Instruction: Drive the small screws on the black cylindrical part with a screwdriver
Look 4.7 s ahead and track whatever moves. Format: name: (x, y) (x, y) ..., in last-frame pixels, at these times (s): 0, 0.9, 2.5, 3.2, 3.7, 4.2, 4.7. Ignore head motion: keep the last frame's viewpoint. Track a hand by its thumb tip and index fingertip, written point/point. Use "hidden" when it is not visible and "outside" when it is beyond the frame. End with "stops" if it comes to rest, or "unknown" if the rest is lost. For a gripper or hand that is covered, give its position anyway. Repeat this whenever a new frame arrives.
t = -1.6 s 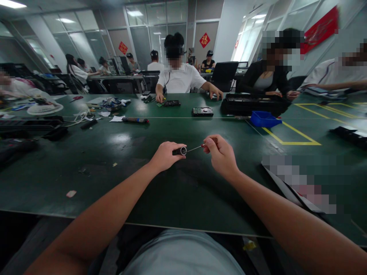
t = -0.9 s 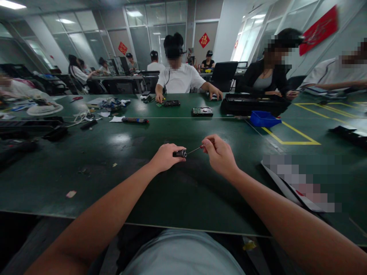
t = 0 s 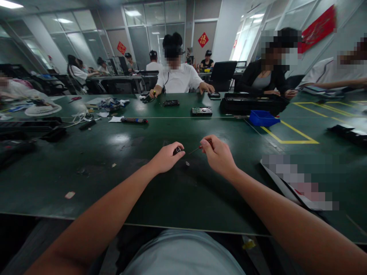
black cylindrical part: (178, 150) (179, 156) hidden hidden (75, 141) (171, 140) (186, 148)

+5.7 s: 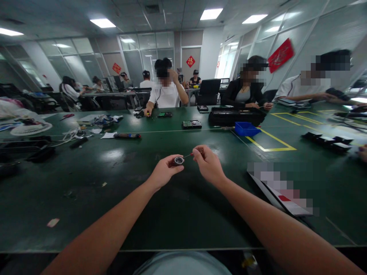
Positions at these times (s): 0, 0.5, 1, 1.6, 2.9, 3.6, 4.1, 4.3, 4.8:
right hand: (194, 150)/(193, 153) (202, 146)/(200, 149) (193, 152)/(192, 153) (193, 152)/(191, 156) (201, 146)/(198, 150) (193, 153)/(191, 155) (193, 153)/(192, 155) (194, 152)/(192, 155) (198, 150)/(195, 153)

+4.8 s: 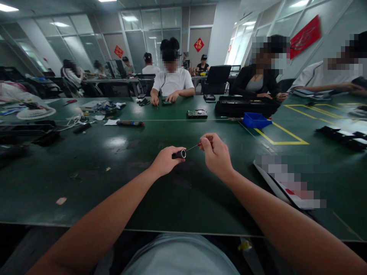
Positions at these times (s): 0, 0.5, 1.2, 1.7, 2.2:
left hand: (184, 160)/(187, 149) (183, 159)/(185, 149) (181, 152)/(181, 149) (182, 162)/(182, 158) (184, 156)/(182, 153)
right hand: (204, 139)/(201, 141) (201, 140)/(199, 144) (199, 141)/(197, 145) stops

